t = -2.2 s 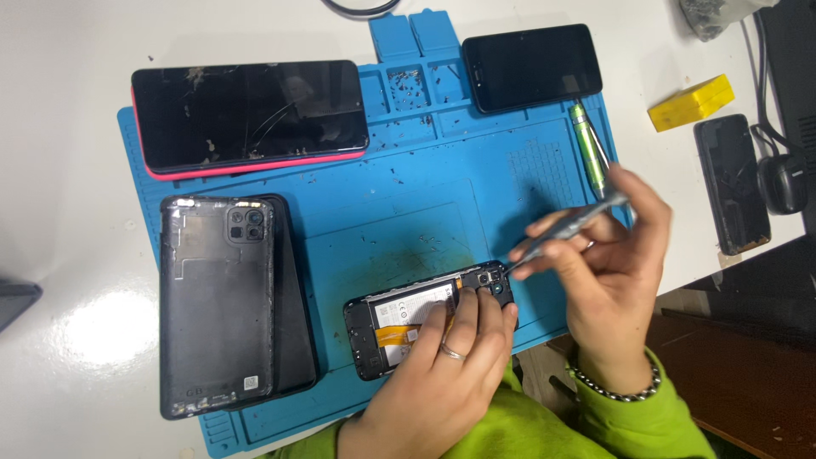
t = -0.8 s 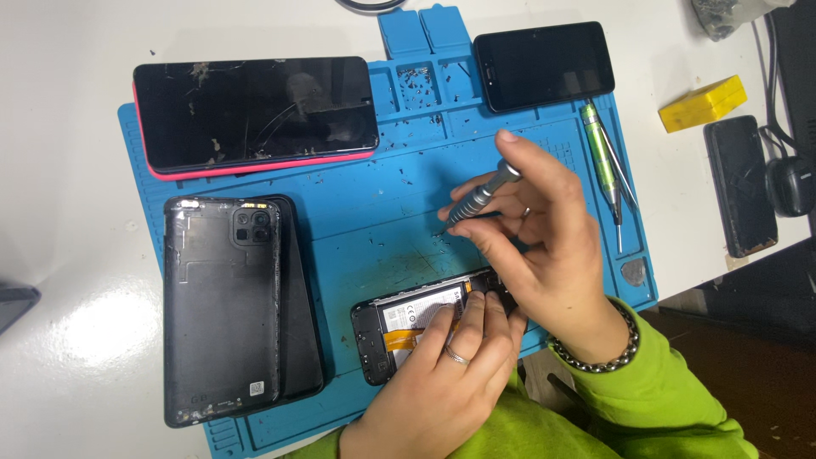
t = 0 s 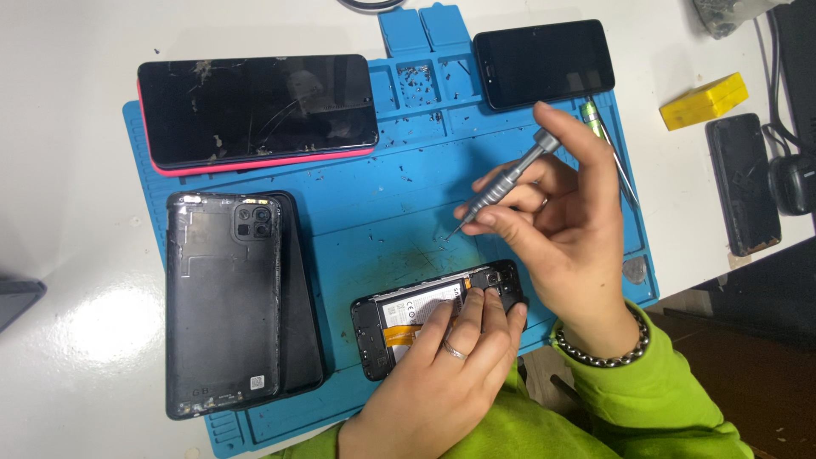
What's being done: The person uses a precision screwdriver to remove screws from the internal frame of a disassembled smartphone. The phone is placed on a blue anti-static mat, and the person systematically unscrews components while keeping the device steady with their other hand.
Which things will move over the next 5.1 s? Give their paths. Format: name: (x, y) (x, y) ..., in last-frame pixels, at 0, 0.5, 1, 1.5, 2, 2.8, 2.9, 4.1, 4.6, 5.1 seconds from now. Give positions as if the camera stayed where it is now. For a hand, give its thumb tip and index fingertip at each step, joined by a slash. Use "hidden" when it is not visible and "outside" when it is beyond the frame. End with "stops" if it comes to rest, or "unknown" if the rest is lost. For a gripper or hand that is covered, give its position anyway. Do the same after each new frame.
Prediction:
silver precision screwdriver: (502, 186) (492, 185) (481, 204) (462, 228) (463, 212) (528, 168) (528, 164) (626, 295) (608, 319) (605, 320)
left hand: (501, 361)/(520, 310) (501, 359)/(520, 309) (501, 359)/(520, 309) (506, 351)/(514, 306) (497, 329)/(503, 318) (495, 352)/(517, 311) (495, 351)/(518, 310) (496, 357)/(529, 317) (494, 358)/(523, 317) (496, 359)/(522, 315)
right hand: (486, 214)/(540, 116) (472, 211)/(522, 123) (467, 230)/(514, 143) (450, 248)/(481, 185) (448, 247)/(477, 155) (497, 189)/(565, 114) (498, 183)/(568, 108) (608, 306)/(696, 256) (585, 334)/(672, 295) (578, 337)/(669, 300)

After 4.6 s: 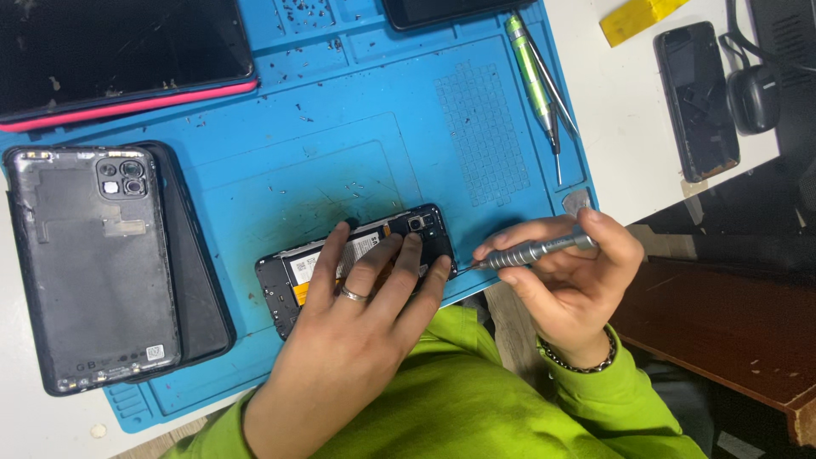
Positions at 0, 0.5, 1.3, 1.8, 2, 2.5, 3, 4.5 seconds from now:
silver precision screwdriver: (525, 254) (523, 255) (528, 255) (515, 265) (502, 277) (499, 272) (497, 270) (492, 277)
left hand: (411, 307)/(443, 262) (412, 308)/(441, 260) (418, 309)/(443, 273) (416, 309)/(440, 272) (416, 309)/(442, 273) (416, 311)/(439, 274) (417, 317)/(439, 273) (413, 313)/(433, 277)
right hand: (508, 274)/(584, 219) (502, 278)/(580, 225) (507, 276)/(592, 225) (498, 282)/(576, 231) (485, 301)/(544, 272) (497, 289)/(536, 255) (503, 281)/(536, 246) (463, 290)/(536, 274)

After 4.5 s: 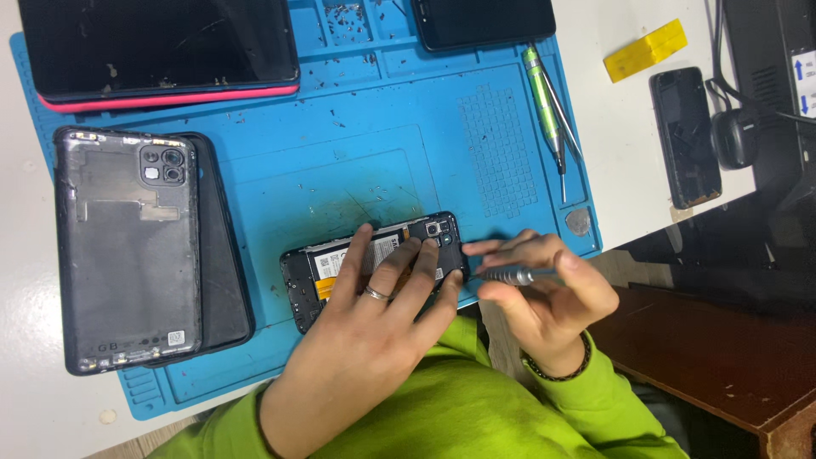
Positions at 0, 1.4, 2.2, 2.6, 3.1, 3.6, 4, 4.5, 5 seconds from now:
silver precision screwdriver: (514, 275) (545, 205) (422, 165) (424, 166) (486, 196) (479, 182) (465, 172) (465, 162) (460, 159)
opened smartphone with exposed battery: (375, 273) (369, 267) (360, 267) (360, 265) (362, 269) (363, 265) stops
left hand: (432, 310)/(451, 277) (403, 308)/(433, 283) (402, 313)/(413, 287) (399, 316)/(409, 287) (415, 352)/(425, 321) (430, 308)/(415, 277) (406, 293)/(411, 279) stops
right hand: (481, 289)/(560, 271) (528, 216)/(606, 148) (411, 187)/(457, 112) (413, 187)/(462, 114) (474, 214)/(544, 154) (468, 197)/(537, 127) (439, 200)/(503, 117) (439, 178)/(501, 91) (435, 174)/(487, 94)

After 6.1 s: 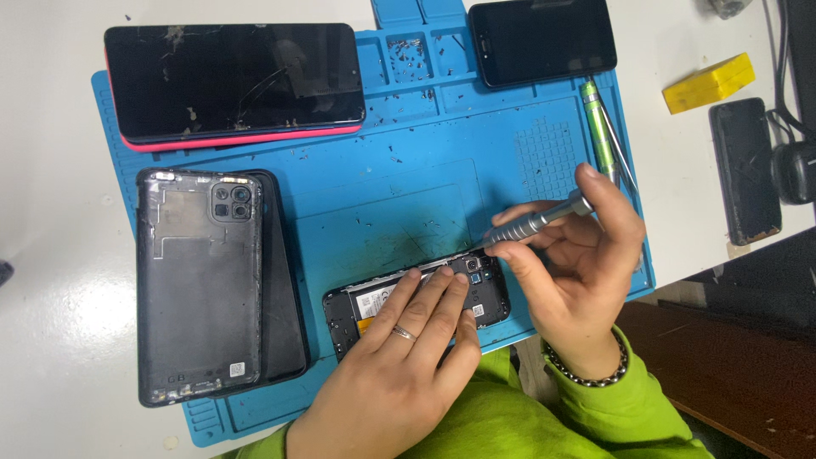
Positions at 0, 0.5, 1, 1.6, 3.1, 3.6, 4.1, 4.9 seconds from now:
silver precision screwdriver: (528, 224) (523, 229) (506, 250) (513, 245) (565, 213) (522, 220) (542, 213) (536, 214)
right hand: (503, 243)/(582, 177) (500, 251)/(576, 184) (520, 272)/(557, 217) (479, 272)/(546, 214) (535, 226)/(642, 163) (493, 240)/(568, 173) (521, 220)/(597, 152) (511, 228)/(583, 156)

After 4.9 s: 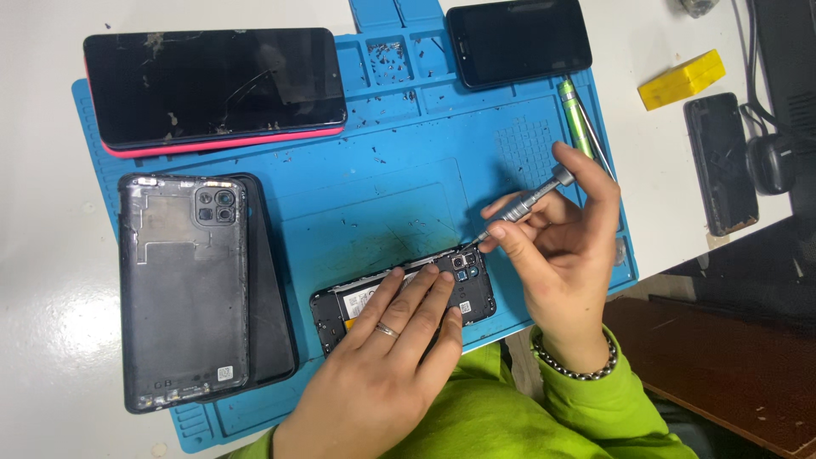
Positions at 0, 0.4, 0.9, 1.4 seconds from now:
silver precision screwdriver: (518, 209) (517, 208) (531, 215) (540, 212)
left hand: (446, 336)/(451, 318) (450, 335)/(455, 309) (460, 321)/(458, 308) (467, 347)/(457, 314)
right hand: (494, 224)/(560, 152) (494, 224)/(559, 152) (505, 230)/(587, 163) (509, 228)/(599, 163)

